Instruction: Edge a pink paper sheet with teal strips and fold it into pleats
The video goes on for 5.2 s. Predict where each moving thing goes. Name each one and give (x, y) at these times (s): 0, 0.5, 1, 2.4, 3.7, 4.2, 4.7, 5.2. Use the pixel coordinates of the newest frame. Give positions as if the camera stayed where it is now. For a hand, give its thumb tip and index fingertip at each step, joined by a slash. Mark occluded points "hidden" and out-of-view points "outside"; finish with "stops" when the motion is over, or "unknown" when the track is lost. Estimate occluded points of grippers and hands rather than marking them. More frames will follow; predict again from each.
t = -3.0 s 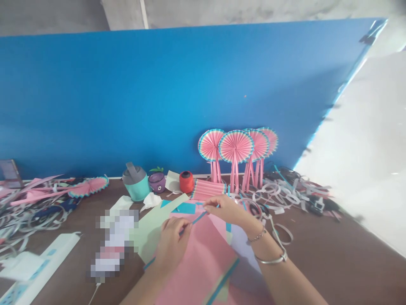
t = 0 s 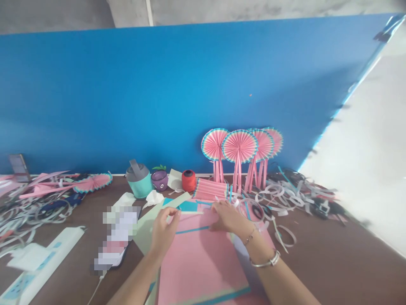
pink paper sheet with teal edges: (202, 263) (208, 249) (208, 250) (205, 250) stops
thin pale green paper strip: (190, 213) (193, 212) (194, 212) (190, 222) stops
left hand: (179, 211)/(178, 217) (180, 211)/(179, 216) (180, 212)/(179, 217) (173, 220)/(175, 226) (172, 221)/(175, 223) (171, 220)/(179, 215) (178, 245)/(188, 233) (179, 243)/(186, 227)
right hand: (213, 230)/(213, 214) (224, 217)/(217, 217) (209, 212)/(200, 208) (211, 221)/(208, 222) stops

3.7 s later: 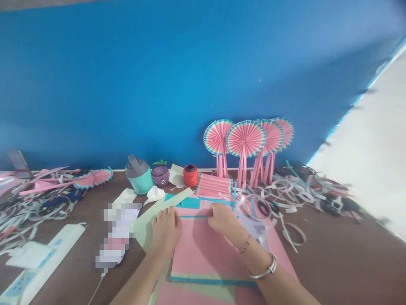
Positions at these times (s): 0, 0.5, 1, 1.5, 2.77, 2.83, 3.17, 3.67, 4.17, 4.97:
thin pale green paper strip: (193, 218) (193, 218) (193, 219) (193, 219) (195, 218) (194, 219) (197, 218) (198, 218) (200, 219) (183, 232)
left hand: (174, 217)/(177, 219) (173, 216)/(181, 212) (181, 242)/(191, 229) (181, 240)/(189, 223) (189, 239)/(194, 220) (188, 239)/(194, 220) (184, 237)/(194, 219) (182, 225)/(189, 217) (201, 239)/(214, 231) (210, 257)/(219, 241)
right hand: (214, 218)/(210, 218) (215, 218)/(210, 219) (214, 217)/(209, 218) (214, 218)/(210, 219) (207, 209)/(214, 203) (205, 210)/(214, 202) (216, 214)/(224, 201) (231, 207)/(230, 208) (288, 210)/(288, 208) (279, 215)/(278, 215)

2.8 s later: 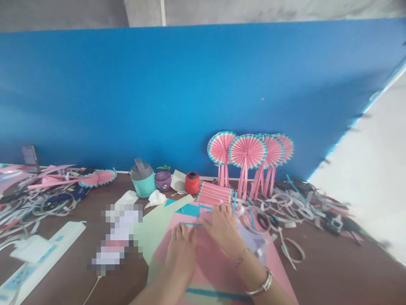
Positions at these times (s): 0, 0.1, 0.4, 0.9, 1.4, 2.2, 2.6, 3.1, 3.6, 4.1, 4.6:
pink paper sheet with teal edges: (208, 257) (207, 257) (209, 257) (206, 255) (210, 258) (203, 265) (195, 266) (195, 267) stops
thin pale green paper strip: (193, 226) (192, 226) (196, 226) (197, 226) (199, 226) (181, 239) (183, 233) (181, 233) hidden hidden hidden
thin pale green paper strip: hidden hidden hidden hidden hidden hidden (253, 204) (206, 227) (197, 223) (200, 233) (201, 235)
left hand: (186, 247)/(192, 228) (185, 247)/(192, 228) (181, 245)/(192, 227) (180, 232)/(187, 225) (199, 248)/(211, 241) (207, 267)/(216, 251) (208, 271)/(214, 272) (202, 257)/(207, 262) (191, 231)/(196, 234) (189, 234)/(194, 236) (191, 243)/(197, 253)
right hand: (206, 217)/(213, 212) (204, 219)/(213, 211) (215, 224)/(223, 211) (230, 217)/(229, 218) (287, 225)/(286, 222) (277, 230)/(277, 229) (258, 206)/(259, 208) (209, 234)/(201, 235) (205, 231)/(194, 224) (213, 235)/(210, 238) (211, 235)/(212, 238)

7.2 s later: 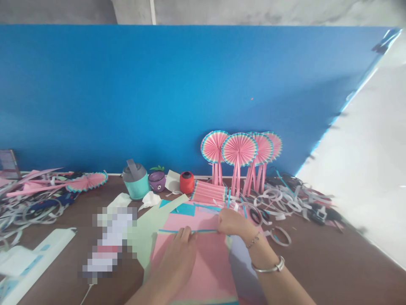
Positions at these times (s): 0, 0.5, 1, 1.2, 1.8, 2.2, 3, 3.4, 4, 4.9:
pink paper sheet with teal edges: (193, 266) (193, 265) (193, 265) (194, 265) (195, 258) (192, 257) (186, 241) (183, 238) (201, 182) (198, 211)
thin pale green paper strip: (206, 233) (208, 232) (209, 233) (209, 232) (202, 220) (202, 222) (188, 206) (182, 203) hidden hidden
left hand: (187, 246)/(196, 240) (189, 246)/(196, 243) (191, 245)/(197, 243) (190, 242)/(194, 248) (188, 228)/(195, 221) (186, 226)/(192, 227) (176, 215)/(179, 217) (172, 213)/(175, 212) (176, 218)/(176, 207) (180, 236)/(190, 222)

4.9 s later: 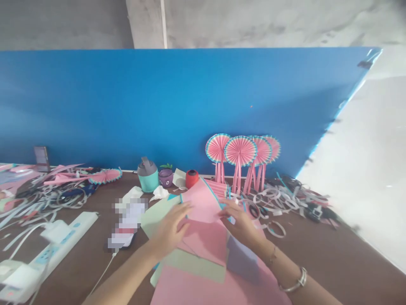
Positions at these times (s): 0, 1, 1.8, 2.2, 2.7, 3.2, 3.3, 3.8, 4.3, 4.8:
pink paper sheet with teal edges: (202, 203) (199, 204) (200, 212) (200, 211) (200, 212) (200, 211) (200, 212) (200, 212) (201, 211) (196, 206)
left hand: (186, 223)/(195, 211) (182, 223)/(194, 209) (187, 234)/(185, 241) (186, 232)/(184, 238) (184, 232)/(185, 238) (190, 237)/(208, 235) (193, 237)/(208, 236) (185, 236)/(187, 248) (173, 229)/(183, 234) (195, 219)/(191, 238)
right hand: (224, 217)/(219, 219) (223, 224)/(213, 221) (222, 228)/(225, 236) (223, 226)/(226, 234) (226, 230)/(226, 234) (223, 235)/(208, 230) (219, 236)/(207, 236) (232, 235)/(220, 239) (226, 229)/(223, 238) (215, 236)/(207, 239)

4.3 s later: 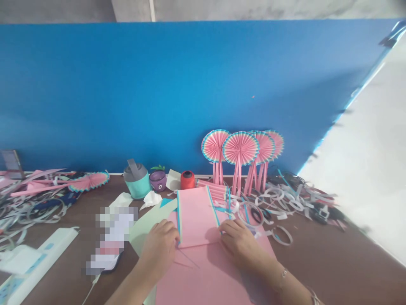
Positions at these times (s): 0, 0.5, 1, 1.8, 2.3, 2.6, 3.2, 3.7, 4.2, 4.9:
left hand: (166, 241)/(177, 246) (191, 229)/(187, 250) (192, 243)/(205, 228) (178, 242)/(180, 250) (175, 238)/(174, 246) (175, 238)/(172, 246) (175, 239)/(173, 243) (180, 246)/(199, 244) (182, 254)/(189, 255) (176, 232)/(180, 239)
right hand: (226, 237)/(223, 246) (214, 249)/(206, 253) (215, 250)/(209, 249) (217, 238)/(218, 245) (217, 233)/(224, 241) (219, 234)/(223, 240) (220, 234)/(223, 240) (215, 241)/(202, 240) (211, 243)/(212, 250) (222, 231)/(221, 239)

